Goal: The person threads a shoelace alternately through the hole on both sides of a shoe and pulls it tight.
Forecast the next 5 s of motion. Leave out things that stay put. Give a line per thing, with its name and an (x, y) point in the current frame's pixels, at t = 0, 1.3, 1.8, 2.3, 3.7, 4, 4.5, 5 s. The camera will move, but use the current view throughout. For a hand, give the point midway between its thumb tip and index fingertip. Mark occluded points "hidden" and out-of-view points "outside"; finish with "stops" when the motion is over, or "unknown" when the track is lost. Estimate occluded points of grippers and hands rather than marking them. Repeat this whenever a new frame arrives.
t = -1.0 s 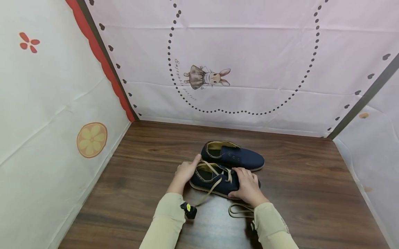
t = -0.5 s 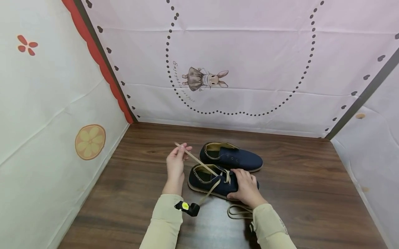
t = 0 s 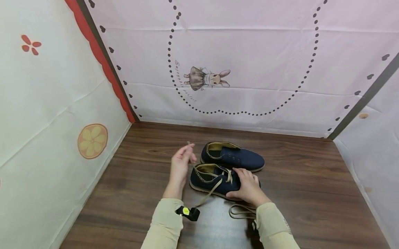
navy blue shoe: (224, 182) (224, 186) (224, 187) (223, 185) (224, 171) (222, 157) (223, 158) (226, 157)
navy blue shoe: (233, 157) (233, 157) (233, 157) (233, 157) (244, 147) (249, 173) (225, 182) (226, 185)
tan shoelace: (219, 181) (219, 181) (219, 181) (219, 170) (218, 166) (218, 155) (218, 152) (223, 151)
left hand: (185, 146) (212, 165) (211, 164) (162, 143) (188, 161) (187, 151) (187, 150) (198, 160)
right hand: (221, 178) (214, 168) (214, 170) (217, 177) (249, 157) (257, 175) (234, 182) (256, 195)

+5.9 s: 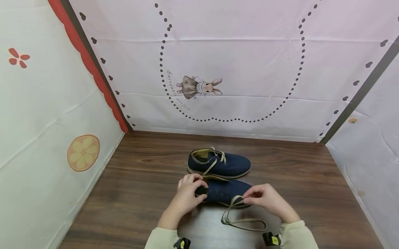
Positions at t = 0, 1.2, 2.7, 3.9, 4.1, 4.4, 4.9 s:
tan shoelace: (238, 219) (228, 221) (227, 222) (225, 220) (224, 214) (224, 205) (225, 204)
left hand: (201, 190) (217, 191) (214, 194) (215, 197) (215, 196) (216, 196) (215, 189)
right hand: (235, 198) (223, 200) (218, 194) (221, 193) (218, 174) (218, 153) (222, 187)

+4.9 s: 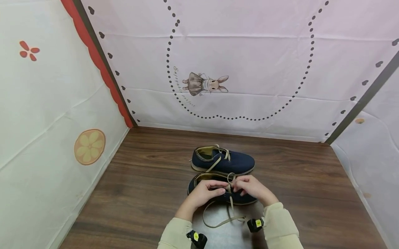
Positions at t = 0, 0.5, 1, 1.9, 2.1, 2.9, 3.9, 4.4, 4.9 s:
left hand: (219, 186) (216, 180) (220, 193) (217, 185) (216, 185) (217, 177) (217, 177) (214, 179) (215, 180)
right hand: (226, 184) (219, 179) (227, 164) (245, 179) (240, 178) (226, 181) (223, 179) (220, 175) (224, 174)

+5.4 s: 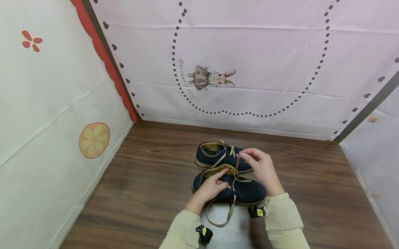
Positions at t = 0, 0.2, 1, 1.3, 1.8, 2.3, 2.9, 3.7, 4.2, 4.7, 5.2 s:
tan shoelace: (234, 192) (235, 188) (235, 190) (235, 196) (232, 201) (233, 201) (234, 197) (236, 197) (232, 211) (239, 199) (236, 205)
left hand: (220, 175) (220, 175) (220, 174) (221, 177) (219, 186) (219, 186) (220, 179) (222, 191) (213, 183) (222, 184) (221, 186)
right hand: (232, 153) (234, 149) (237, 155) (221, 173) (225, 192) (223, 190) (229, 180) (230, 186) (220, 206) (212, 228) (226, 194)

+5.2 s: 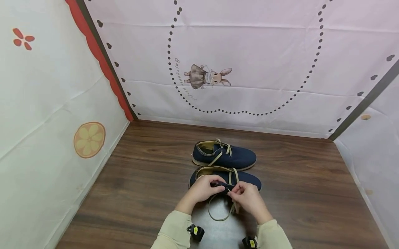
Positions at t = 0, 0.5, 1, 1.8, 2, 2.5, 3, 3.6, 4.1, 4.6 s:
tan shoelace: (233, 203) (229, 202) (231, 199) (230, 187) (229, 185) (229, 185) (231, 192) (229, 196) (229, 189) (229, 189)
left hand: (217, 185) (216, 181) (214, 183) (181, 158) (169, 155) (170, 162) (200, 204) (217, 179) (211, 174) (210, 173)
right hand: (223, 192) (220, 188) (235, 176) (225, 184) (226, 183) (226, 183) (226, 183) (220, 171) (222, 167) (217, 171)

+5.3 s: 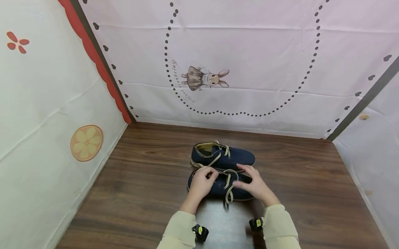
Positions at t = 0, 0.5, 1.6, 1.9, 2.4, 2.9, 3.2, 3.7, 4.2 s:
tan shoelace: (229, 190) (225, 179) (225, 180) (224, 179) (222, 183) (224, 184) (225, 185) (220, 180) (220, 181)
left hand: (210, 172) (178, 158) (207, 173) (208, 185) (208, 186) (209, 184) (212, 186) (191, 168) (173, 166)
right hand: (226, 173) (226, 185) (212, 172) (215, 169) (212, 181) (213, 181) (212, 180) (222, 183) unknown

